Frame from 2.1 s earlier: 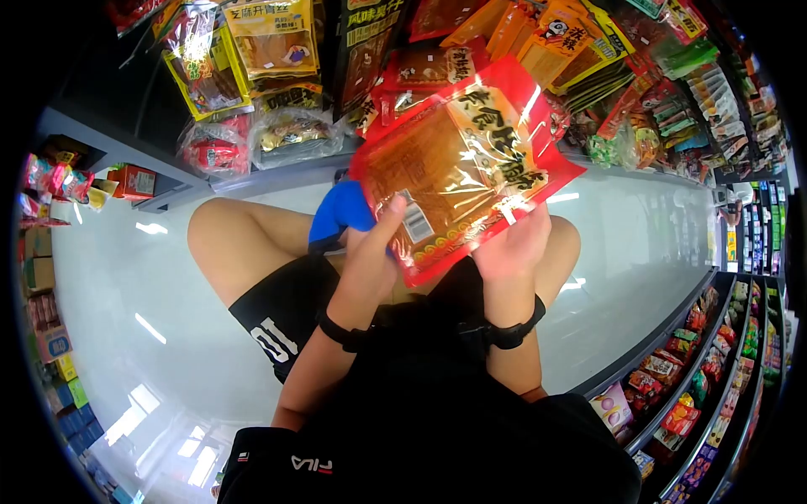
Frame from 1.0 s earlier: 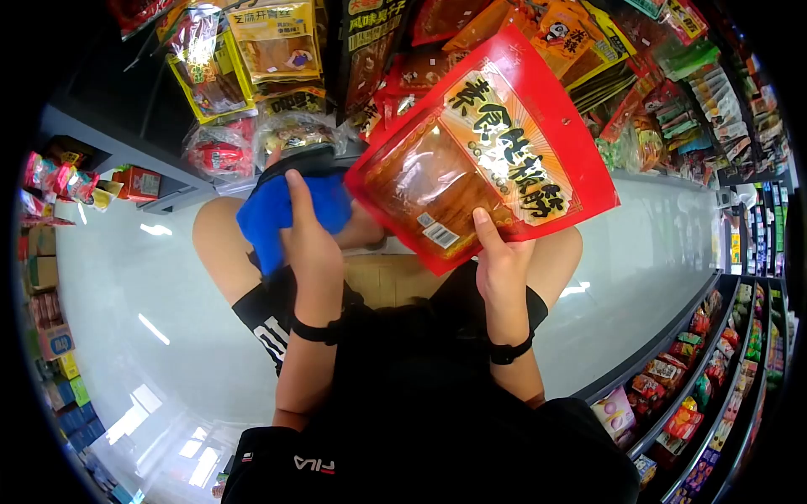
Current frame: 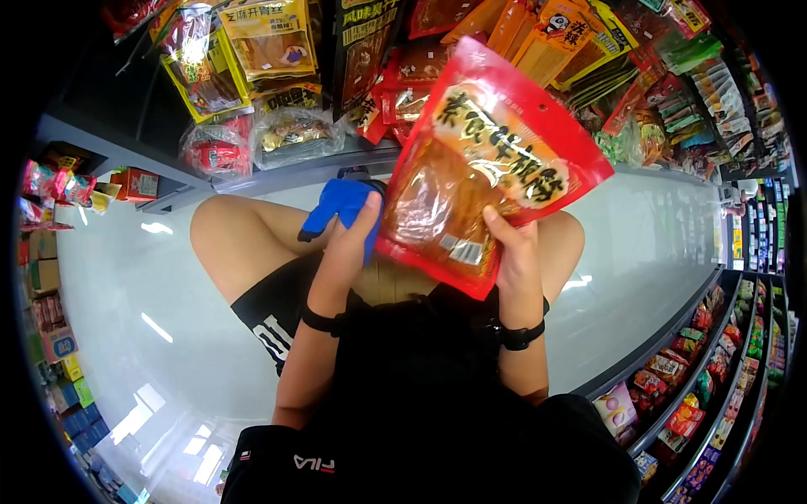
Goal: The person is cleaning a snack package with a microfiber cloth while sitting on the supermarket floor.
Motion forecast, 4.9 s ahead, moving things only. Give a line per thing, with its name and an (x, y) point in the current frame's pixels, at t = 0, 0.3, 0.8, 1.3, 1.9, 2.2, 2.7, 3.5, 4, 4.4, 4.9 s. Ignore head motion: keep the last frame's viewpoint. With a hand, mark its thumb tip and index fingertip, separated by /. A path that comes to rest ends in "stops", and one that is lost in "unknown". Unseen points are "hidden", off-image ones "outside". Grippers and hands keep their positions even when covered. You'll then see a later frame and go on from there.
red snack package: (479, 174) (469, 175) (437, 209) (467, 175) (495, 172) (507, 171) (519, 183) (520, 196) (516, 187) (498, 195) (480, 189)
blue and gray microfiber cloth: (343, 208) (348, 237) (380, 235) (419, 253) (450, 230) (474, 219) (451, 215) (450, 255) (453, 250) (425, 238) (445, 230)
left hand: (368, 189)/(380, 184) (340, 190)/(380, 179) (407, 204)/(422, 182) (482, 244)/(451, 165) (498, 251)/(489, 181) (464, 256)/(460, 201) (467, 257)/(485, 203) (439, 262)/(468, 224) (426, 262)/(474, 229) (431, 222)/(423, 163) (429, 213)/(431, 159)
right hand: (487, 208)/(490, 172) (500, 197)/(501, 165) (450, 191)/(471, 159) (432, 203)/(432, 162) (481, 220)/(454, 179) (490, 217)/(462, 190) (476, 247)/(472, 212) (566, 192)/(528, 160) (560, 188)/(523, 156) (534, 193)/(489, 160) (476, 197)/(461, 177)

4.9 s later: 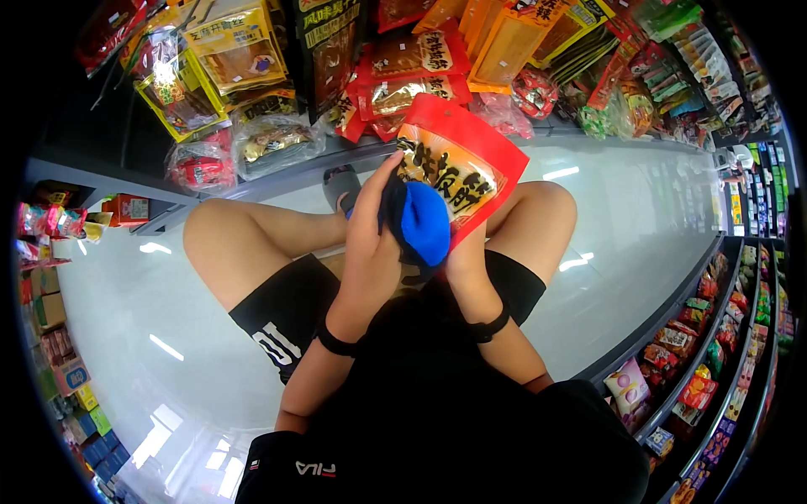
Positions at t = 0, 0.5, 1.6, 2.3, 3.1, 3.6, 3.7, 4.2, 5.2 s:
red snack package: (456, 176) (448, 188) (461, 182) (440, 191) (451, 196) (414, 216) (403, 222) (447, 199) (420, 214)
blue and gray microfiber cloth: (420, 223) (404, 224) (405, 210) (393, 227) (385, 220) (373, 247) (367, 252) (392, 228) (387, 254)
left hand: (402, 207)/(398, 152) (385, 207)/(376, 158) (447, 235)/(421, 170) (423, 231)/(399, 168) (407, 210)/(391, 156) (341, 191)/(355, 168) (330, 193)/(354, 171) (414, 219)/(409, 174) (360, 199)/(359, 164)
right hand: (452, 186)/(436, 166) (432, 202)/(412, 181) (447, 218)/(434, 176) (424, 190)/(414, 151) (436, 186)/(407, 163) (415, 237)/(393, 216) (409, 225)/(374, 209) (428, 200)/(400, 176) (426, 178)/(389, 176)

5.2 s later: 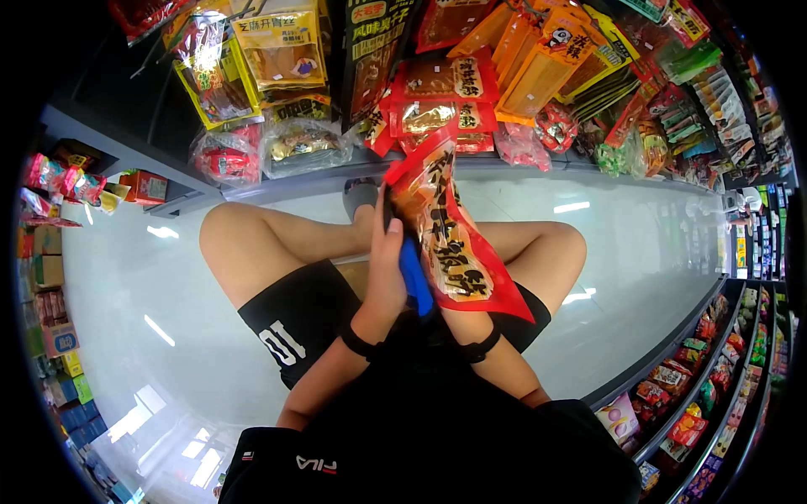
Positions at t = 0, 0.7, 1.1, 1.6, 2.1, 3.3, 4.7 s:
red snack package: (448, 233) (477, 211) (488, 202) (497, 207) (434, 211) (496, 185) hidden
blue and gray microfiber cloth: (411, 267) (424, 257) (424, 272) (398, 259) (340, 264) (430, 220) (411, 226)
left hand: (394, 213)/(394, 179) (435, 248)/(430, 194) (429, 241)/(406, 191) (387, 216)/(381, 192) (348, 224)/(371, 212) (487, 229)/(498, 190) (478, 260)/(475, 206)
right hand: (458, 201)/(422, 194) (468, 186)/(441, 169) (501, 162)/(472, 144) (517, 167)/(487, 148) (495, 201)/(466, 181) (462, 226)/(453, 190) unknown

